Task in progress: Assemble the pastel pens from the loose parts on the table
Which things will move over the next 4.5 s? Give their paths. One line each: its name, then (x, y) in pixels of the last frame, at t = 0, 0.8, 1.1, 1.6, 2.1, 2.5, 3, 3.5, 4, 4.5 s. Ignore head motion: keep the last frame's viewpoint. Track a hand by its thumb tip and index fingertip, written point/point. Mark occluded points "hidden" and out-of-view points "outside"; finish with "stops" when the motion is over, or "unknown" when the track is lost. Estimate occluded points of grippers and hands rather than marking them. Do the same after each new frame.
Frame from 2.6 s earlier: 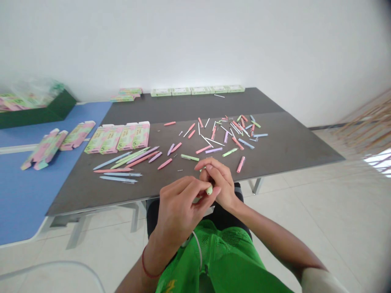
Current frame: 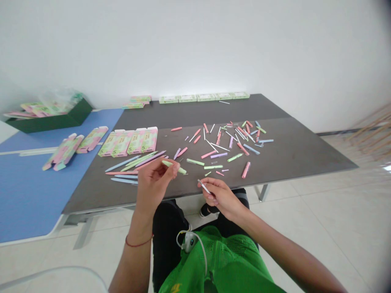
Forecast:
green tapered pen barrel: (174, 167) (168, 172) stops
white ink refill: (205, 188) (212, 186) (220, 185) (218, 181) (214, 183) (217, 175) (254, 167) (259, 161) (258, 159) (260, 156)
left hand: (179, 166)/(179, 170) (201, 187)/(205, 183) (205, 183)/(206, 186) (198, 181)/(200, 183) (199, 181)/(200, 183) (198, 176)/(198, 180) (221, 181)/(224, 184) (223, 180)/(224, 182) stops
right hand: (200, 185)/(200, 187) (210, 187)/(206, 191) (216, 186)/(212, 190) (222, 180)/(215, 180) (217, 182)/(215, 183) (220, 174)/(217, 177) (257, 167)/(253, 169) (262, 159)/(257, 162) (259, 158)/(256, 160) (263, 156)/(259, 159)

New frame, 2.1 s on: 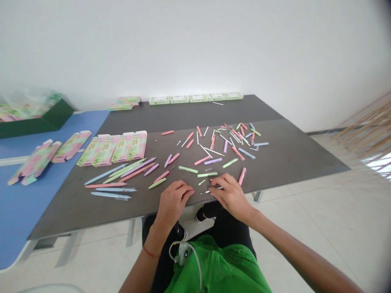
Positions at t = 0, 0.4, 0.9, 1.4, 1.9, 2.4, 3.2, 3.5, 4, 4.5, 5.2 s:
white ink refill: (209, 192) (212, 184) (250, 174) (255, 166) (254, 164) (256, 161) (279, 174) (297, 179) (320, 188) (324, 186) (241, 215)
green tapered pen barrel: hidden hidden hidden hidden hidden hidden hidden hidden hidden (239, 115) (201, 220)
left hand: (193, 191)/(194, 193) (191, 186)/(192, 190) (216, 191)/(219, 195) (218, 189)/(219, 191) (216, 186)/(219, 189) (218, 187)/(220, 188) (260, 168)/(257, 166) (245, 125)/(242, 120) (238, 123)/(233, 120) (244, 116)/(242, 117) (207, 227)/(210, 222)
right hand: (212, 192)/(209, 193) (215, 183)/(212, 186) (253, 174)/(249, 176) (258, 164)/(253, 167) (255, 163)/(252, 165) (259, 161)/(255, 164) (266, 173)/(263, 182) (286, 173)/(280, 183) (308, 183)/(300, 194) (304, 180)/(295, 182) (219, 221)/(219, 225)

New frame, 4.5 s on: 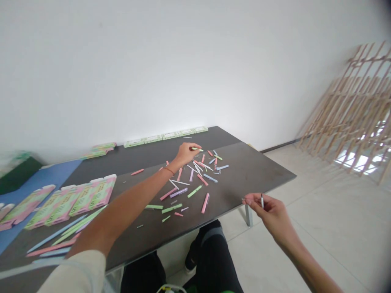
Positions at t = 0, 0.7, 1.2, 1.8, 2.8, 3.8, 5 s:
white ink refill: (262, 201) (173, 251) (157, 247) (159, 243) hidden hidden (151, 255)
green tapered pen barrel: (196, 149) (133, 276) (119, 269) (108, 270) (107, 277) (124, 264) (134, 262)
left hand: (200, 149)/(200, 149) (146, 273)/(155, 266) (133, 267)/(139, 260) (142, 256)/(145, 258) (137, 258)/(139, 262) (135, 265)/(149, 247) (151, 260)/(150, 258)
right hand: (246, 199)/(245, 201) (153, 262)/(156, 268) (136, 263)/(137, 263) (137, 258)/(143, 261) (154, 256)/(146, 260) (152, 259)/(144, 264) (145, 239)/(143, 241)

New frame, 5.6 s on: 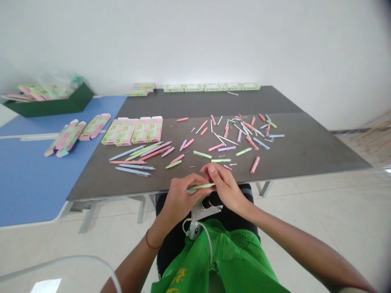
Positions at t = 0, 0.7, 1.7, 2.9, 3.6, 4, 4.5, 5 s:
white ink refill: (211, 185) (210, 179) (198, 176) stops
green tapered pen barrel: (198, 187) (193, 181) (185, 174) stops
small green pen plunger: (217, 166) (217, 166) (217, 166) (217, 166) (214, 168) (208, 169) (213, 173) (217, 176)
left hand: (211, 190)/(208, 187) (202, 182)/(201, 181) (190, 176)/(194, 174) (215, 187)/(216, 193) (208, 172)/(211, 172) (202, 174)/(206, 173) (206, 180)/(210, 177) (210, 181)/(215, 181)
right hand: (210, 166)/(202, 177) (219, 159)/(209, 165) (248, 157)/(243, 155) (217, 167)/(216, 167) (225, 153)/(221, 157) (221, 154)/(225, 158) (224, 176)/(223, 179) (226, 176)/(224, 180)

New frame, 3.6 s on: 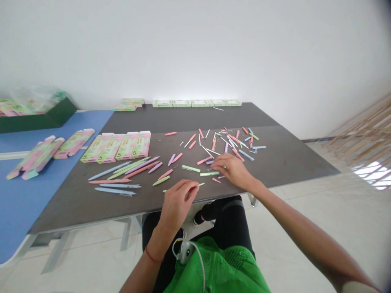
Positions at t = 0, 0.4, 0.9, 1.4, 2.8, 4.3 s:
small green pen plunger: (201, 185) (196, 186) (199, 193) (203, 194) (205, 182) hidden
left hand: (197, 188)/(200, 187) (190, 190)/(195, 189) (193, 198)/(197, 196) (197, 199)/(202, 199) (212, 198)/(213, 205) (206, 182)/(204, 183)
right hand: (213, 167)/(209, 170) (210, 167)/(214, 172) (211, 193)/(210, 196) (213, 193)/(212, 197) (227, 180)/(242, 191) (218, 167)/(213, 168)

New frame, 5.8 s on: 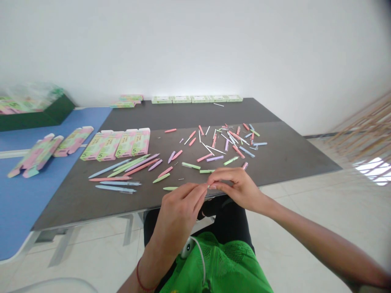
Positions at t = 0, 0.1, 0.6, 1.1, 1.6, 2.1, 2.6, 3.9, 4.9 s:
small green pen plunger: (208, 186) (207, 188) (201, 192) (188, 194) (178, 192) (196, 200) (199, 199) hidden hidden
green upper pen barrel with clip: (208, 171) (208, 171) (208, 171) (207, 171) (202, 187) (207, 193) (206, 194) (206, 186) (201, 188)
left hand: (205, 192)/(209, 191) (205, 192)/(209, 187) (197, 197)/(200, 198) (182, 198)/(185, 199) (174, 199)/(178, 194) (190, 211)/(195, 206) (194, 210)/(199, 205) (200, 193)/(201, 190) (198, 193)/(200, 189)
right hand: (211, 185)/(207, 189) (209, 187)/(207, 189) (222, 163)/(219, 164) (204, 172)/(206, 173) (205, 189)/(198, 187) (211, 194)/(201, 192) (211, 195)/(200, 192) (205, 192)/(201, 183) (207, 181)/(206, 181)

